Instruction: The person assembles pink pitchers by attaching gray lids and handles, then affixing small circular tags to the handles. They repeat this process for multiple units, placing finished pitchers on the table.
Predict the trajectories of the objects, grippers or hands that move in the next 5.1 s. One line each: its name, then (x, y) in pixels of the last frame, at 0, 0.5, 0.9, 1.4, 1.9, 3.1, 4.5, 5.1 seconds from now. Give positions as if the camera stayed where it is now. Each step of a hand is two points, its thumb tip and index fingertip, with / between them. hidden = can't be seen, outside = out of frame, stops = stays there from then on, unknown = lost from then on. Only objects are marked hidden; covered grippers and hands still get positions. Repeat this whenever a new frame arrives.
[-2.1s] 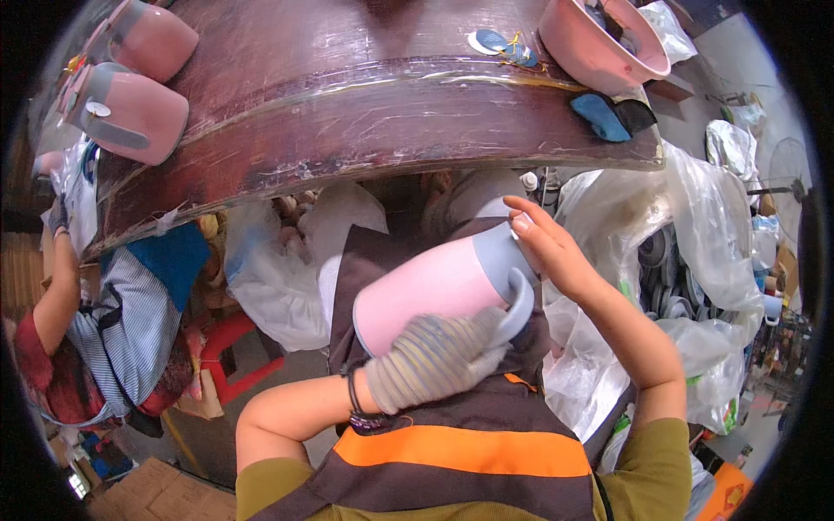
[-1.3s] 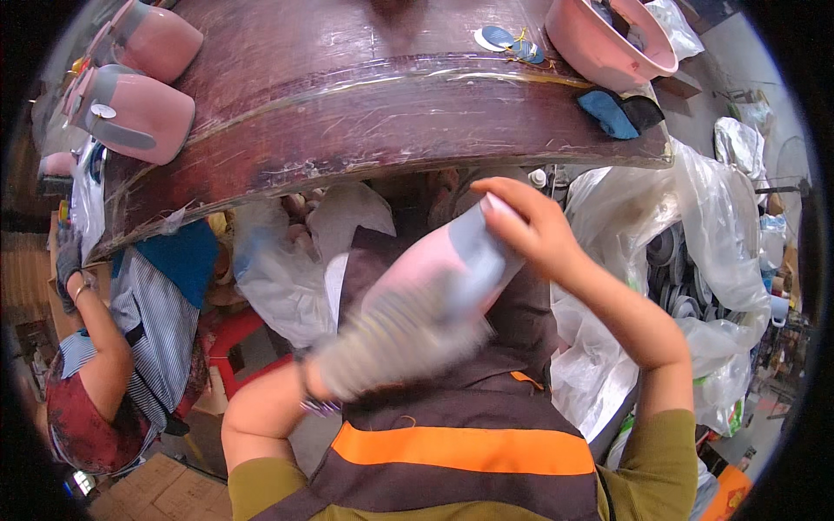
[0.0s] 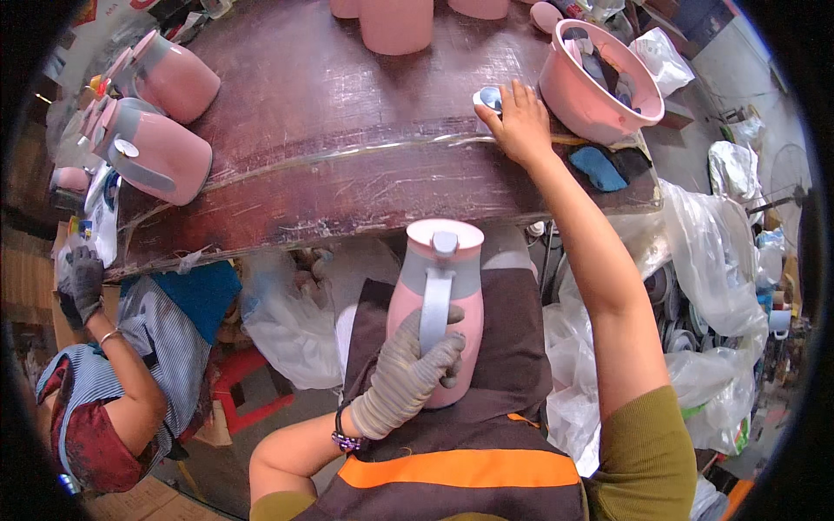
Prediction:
pink pitcher with gray handle: (437, 310) (434, 308) (439, 316) (443, 321) (447, 323) (396, 295) (170, 124) (170, 124)
pink pitcher with gray handle: (396, 23) (396, 23) (396, 23) (396, 23) (396, 23) (396, 23) (396, 225) (462, 304)
pink pitcher lid: (444, 237) (444, 230) (457, 236) (461, 240) (467, 241) (420, 203) (124, 92) (124, 92)
round tag with gold string: (493, 98) (518, 71) (425, 326) (424, 309) (430, 297) (414, 265) hidden hidden
left hand: (455, 342)/(456, 319) (420, 312)/(447, 311) (439, 328)/(438, 315) (416, 317)/(414, 297) (416, 303)/(414, 287) (387, 342)/(383, 331) (322, 228)/(333, 231) (405, 308)/(399, 309)
right hand: (481, 112)/(505, 87) (531, 71)/(532, 77) (459, 321)/(460, 312) (509, 321)/(487, 313) (460, 306)/(455, 271) (491, 323)/(486, 306) (552, 268)/(548, 257) (624, 332)/(627, 334)

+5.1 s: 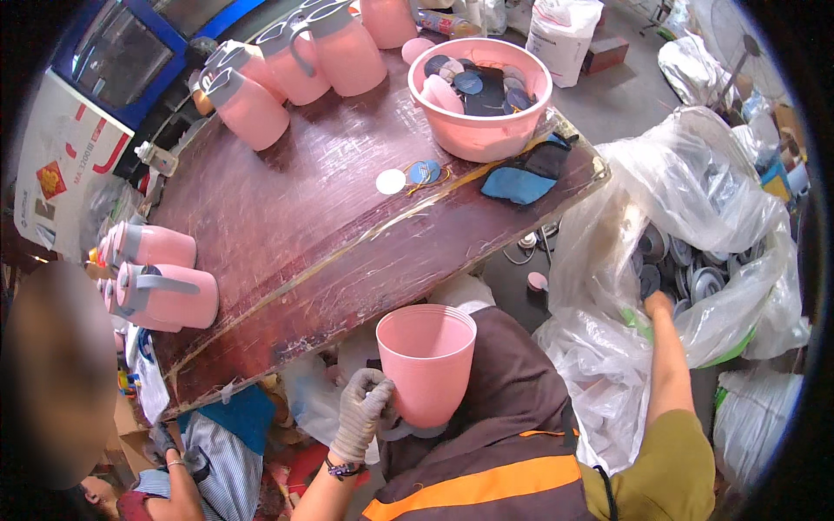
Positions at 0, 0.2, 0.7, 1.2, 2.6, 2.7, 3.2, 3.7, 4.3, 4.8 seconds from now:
pink pitcher with gray handle: (425, 369) (428, 363) (443, 401) (408, 410) (421, 405) (450, 398) (478, 389) (451, 413) (414, 459) (433, 399)
round gray base cap: hidden hidden (482, 371) (450, 355) hidden hidden hidden hidden hidden hidden
pink pitcher lid: hidden hidden hidden hidden hidden hidden hidden (519, 372) (461, 480) (475, 356)
left hand: (388, 383)/(386, 385) (394, 386)/(391, 389) (421, 425)/(414, 424) (416, 427)/(411, 427) (350, 422)/(340, 407) (390, 422)/(380, 412) (430, 417)/(421, 402) (464, 440)/(457, 415) (458, 384)/(458, 373) (442, 410)/(433, 383)
right hand: (648, 300)/(653, 299) (651, 308)/(656, 307) (493, 305)/(489, 296) (473, 409)/(454, 376) (579, 369)/(576, 382) (583, 377)/(587, 379) (583, 384)/(595, 378) (519, 404)/(511, 338) (486, 494)/(451, 501) (477, 392)/(464, 332)

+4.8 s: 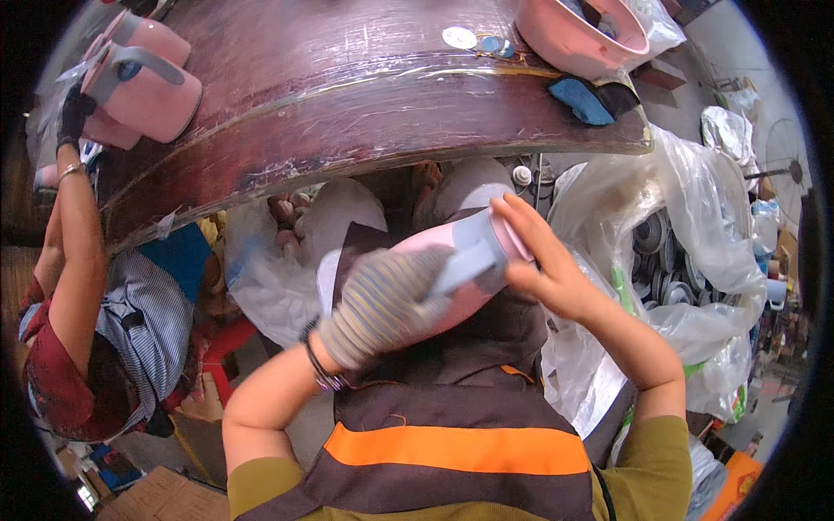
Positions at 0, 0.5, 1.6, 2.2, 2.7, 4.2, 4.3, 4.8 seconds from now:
pink pitcher with gray handle: (450, 271) (424, 282) (429, 256) (430, 253) (434, 254) (121, 136) stops
pink pitcher lid: (512, 234) (498, 237) (441, 164) (445, 160) (451, 162) (78, 117) stops
round tag with gold string: (459, 38) (459, 38) (406, 250) (390, 235) (413, 233) hidden hidden hidden
left hand: (443, 294)/(441, 257) (474, 325)/(477, 308) (391, 256)/(389, 244) (369, 244)/(366, 227) (400, 245)/(390, 224) (172, 154)/(170, 156) (187, 156)/(180, 155) (197, 154)/(192, 152)
right hand: (507, 277)/(501, 206) (492, 252)/(453, 207) (440, 259)/(439, 252) (479, 222)/(463, 168) (422, 249)/(406, 201) (559, 34)/(582, 40) stops

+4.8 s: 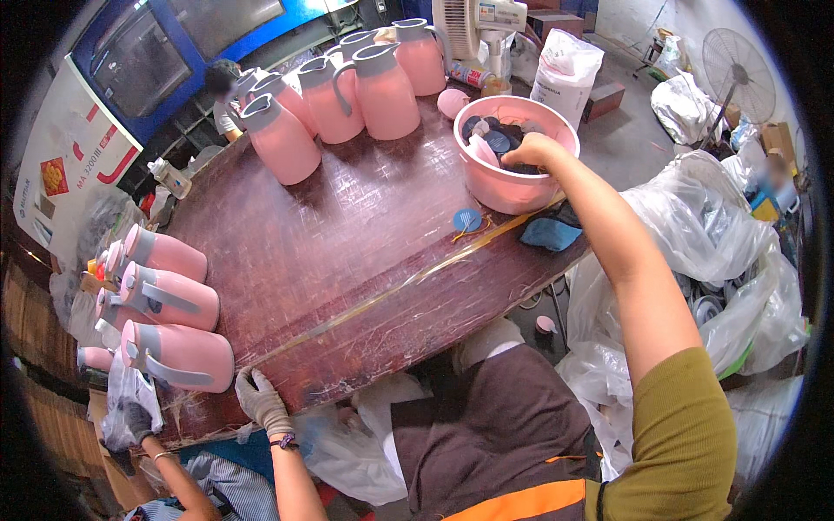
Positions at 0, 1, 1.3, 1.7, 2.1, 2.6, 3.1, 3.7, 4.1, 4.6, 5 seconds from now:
pink pitcher with gray handle: (384, 94) (384, 94) (384, 94) (388, 97) (366, 132) (394, 382) (437, 408) (489, 413) (486, 425) (491, 424) (479, 452)
round gray base cap: hidden hidden hidden hidden hidden hidden hidden (615, 302) (506, 387) (505, 395) (513, 445)
left hand: (254, 373)/(248, 370) (257, 368)/(252, 367) (266, 369)/(259, 365) (276, 375)/(267, 367) (271, 374)/(264, 369) (350, 399)/(357, 395) (417, 416)/(412, 409) (466, 455)/(457, 456) (474, 466)/(467, 465) (472, 464)/(459, 455) (430, 466)/(432, 460)
right hand: (507, 163)/(526, 154) outside (319, 310)/(304, 295) (382, 75)/(374, 54) (365, 171)/(363, 165) (574, 356)/(572, 347) (658, 295)/(662, 289) (618, 341)/(629, 319) (525, 418)/(522, 402) (526, 430)/(520, 416) (535, 466)/(502, 466)

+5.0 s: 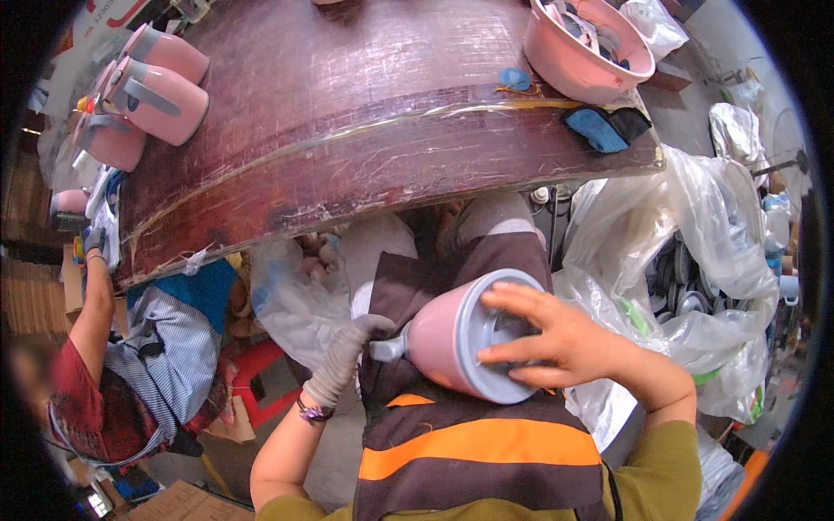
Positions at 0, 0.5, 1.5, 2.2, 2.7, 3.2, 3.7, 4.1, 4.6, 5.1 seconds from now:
pink pitcher with gray handle: (450, 339) (466, 317) (477, 289) (485, 299) (437, 358) (447, 307) (416, 362) (435, 325) (424, 292) (451, 290)
round gray base cap: (504, 336) (542, 318) hidden hidden hidden hidden hidden hidden hidden hidden
pink pitcher lid: hidden hidden hidden (546, 283) (476, 400) (513, 241) (472, 383) (513, 276) (424, 209) (466, 203)
round tag with gold string: (515, 79) (515, 79) (515, 79) (515, 79) (515, 79) (515, 79) (515, 79) (515, 79) (481, 110) (464, 171)
left hand: (392, 339)/(395, 333) (399, 365)/(386, 352) (438, 311)/(431, 288) (502, 363)/(492, 330) (476, 281)/(474, 252) (506, 358)/(498, 337) (451, 270)/(450, 258) (487, 361)/(487, 349) (434, 294)/(446, 279) (444, 295)/(433, 266)
right hand: (519, 373)/(486, 359) (536, 297)/(542, 285) (561, 352)/(566, 350) (548, 312)/(552, 250) (485, 410)/(464, 417) (502, 254)/(500, 210) (470, 431)/(440, 378) (508, 311)/(483, 249) (479, 147)/(492, 103) (485, 288)/(472, 274)

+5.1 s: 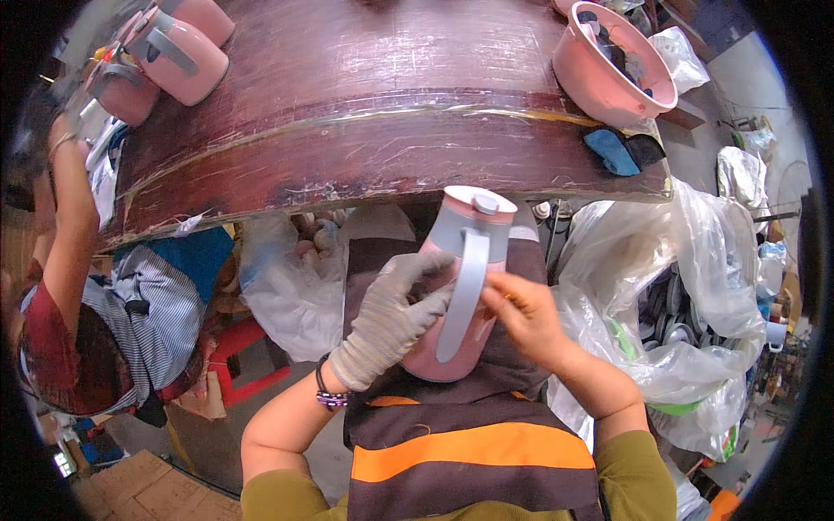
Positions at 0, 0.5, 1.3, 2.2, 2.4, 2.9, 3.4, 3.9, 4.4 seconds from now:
pink pitcher with gray handle: (456, 287) (460, 295) (466, 298) (192, 133) (195, 80) (174, 120) stops
pink pitcher lid: (480, 202) (495, 206) (498, 207) (155, 65) (144, 49) hidden hidden hidden hidden
round tag with gold string: (482, 171) (444, 262) (486, 264) hidden hidden hidden hidden hidden hidden
translucent plastic bag of pink lids: (571, 404) hidden hidden hidden hidden (550, 405) (557, 433) (575, 428) (569, 449)
left hand: (446, 292)/(438, 261) (426, 266)/(426, 265) (471, 278)/(466, 250) (215, 164)/(220, 163) (203, 138)/(209, 135) (479, 209)/(485, 196) (556, 393)/(561, 390) (557, 332)/(554, 323) (575, 390)/(569, 379)
right hand: (487, 290)/(476, 275) (546, 263)/(531, 266) (504, 279)/(507, 241) (522, 268)/(513, 264) (547, 279)/(541, 275) (516, 408)/(527, 406) (653, 464)/(651, 466) (541, 349)/(539, 344) (516, 402)/(519, 397)

